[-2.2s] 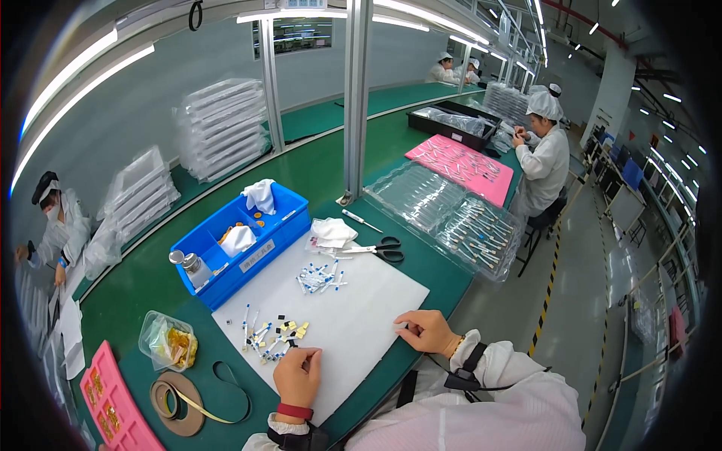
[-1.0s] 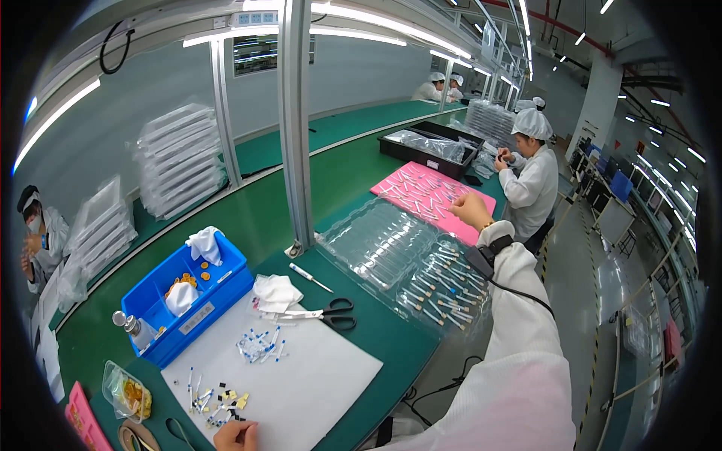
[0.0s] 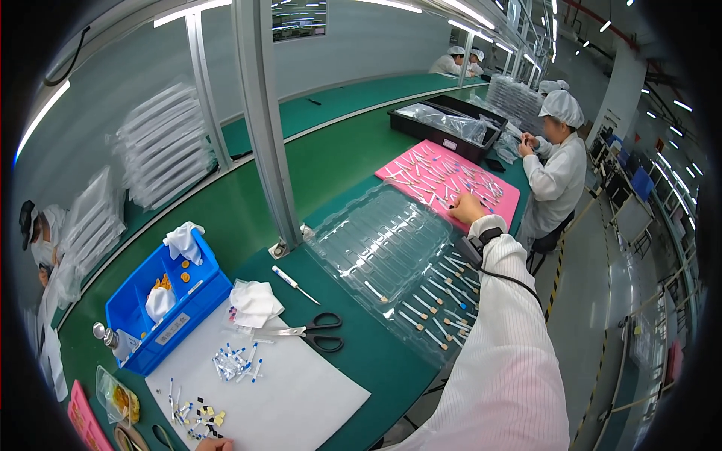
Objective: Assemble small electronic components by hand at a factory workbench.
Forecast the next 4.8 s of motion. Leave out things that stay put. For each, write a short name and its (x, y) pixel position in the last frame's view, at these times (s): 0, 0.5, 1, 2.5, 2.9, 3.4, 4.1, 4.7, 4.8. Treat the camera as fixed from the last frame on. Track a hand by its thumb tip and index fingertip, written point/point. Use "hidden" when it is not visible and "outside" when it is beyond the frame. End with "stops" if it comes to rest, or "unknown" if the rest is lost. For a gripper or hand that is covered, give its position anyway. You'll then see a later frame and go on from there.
white flex cable with tan connector: (450, 206) (435, 218) (436, 219) (429, 225) stops
white flex cable with tan connector: hidden hidden hidden hidden (444, 199) (432, 210) (431, 228) (423, 239) (422, 239)
right hand: (447, 213)/(456, 212) (439, 231)/(446, 225) (444, 229)/(445, 223) (451, 207)/(454, 206) (443, 202)/(449, 202) (437, 212)/(445, 214) (434, 231)/(446, 226) (430, 245)/(438, 240) (431, 247)/(438, 239)

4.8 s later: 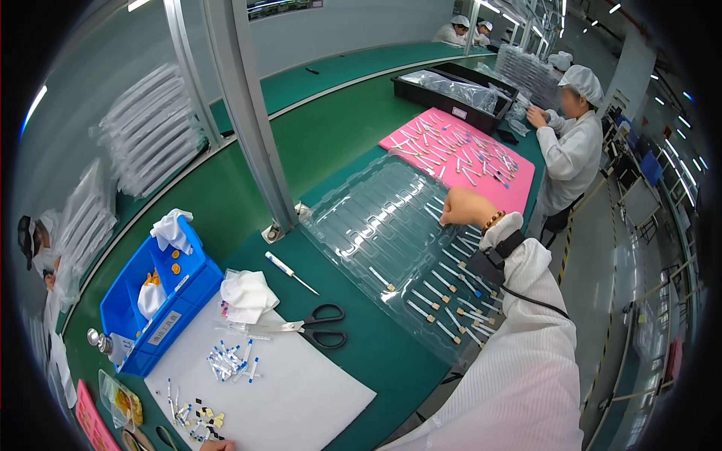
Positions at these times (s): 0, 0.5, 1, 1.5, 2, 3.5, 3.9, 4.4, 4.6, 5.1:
white flex cable with tan connector: hidden hidden hidden (472, 178) (442, 188) (429, 227) stops
white flex cable with tan connector: hidden hidden hidden hidden hidden (435, 172) (425, 209) (423, 229) stops
right hand: (442, 225)/(450, 217) (445, 226)/(452, 218) (475, 179)/(479, 180) (472, 180)/(479, 179) (446, 190)/(451, 193) (438, 173)/(445, 171) (427, 206)/(431, 207) (426, 240)/(429, 232) (425, 239)/(430, 232) (430, 232)/(432, 229)

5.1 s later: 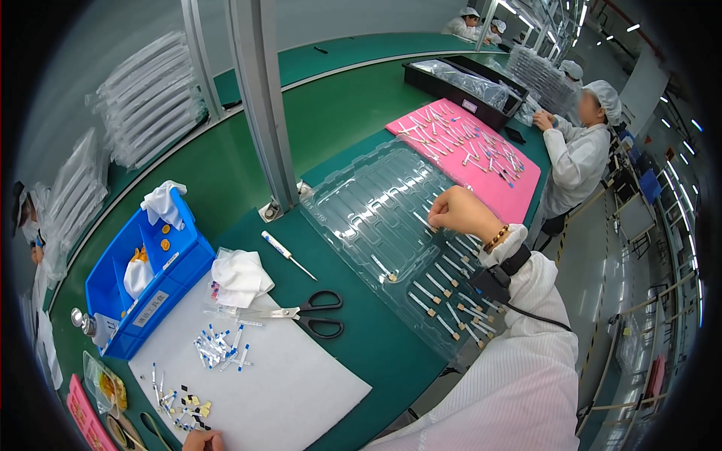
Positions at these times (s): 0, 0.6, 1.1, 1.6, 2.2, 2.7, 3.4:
white flex cable with tan connector: hidden (461, 163) (448, 169) (420, 227) (417, 232) (417, 232) hidden
white flex cable with tan connector: hidden hidden hidden hidden (481, 166) (479, 167) (405, 235)
right hand: (434, 222)/(436, 220) (463, 158)/(474, 163) (449, 168)/(450, 170) (425, 234)/(428, 230) (486, 167)/(488, 167) (480, 167)/(484, 168) (414, 236)/(418, 236)

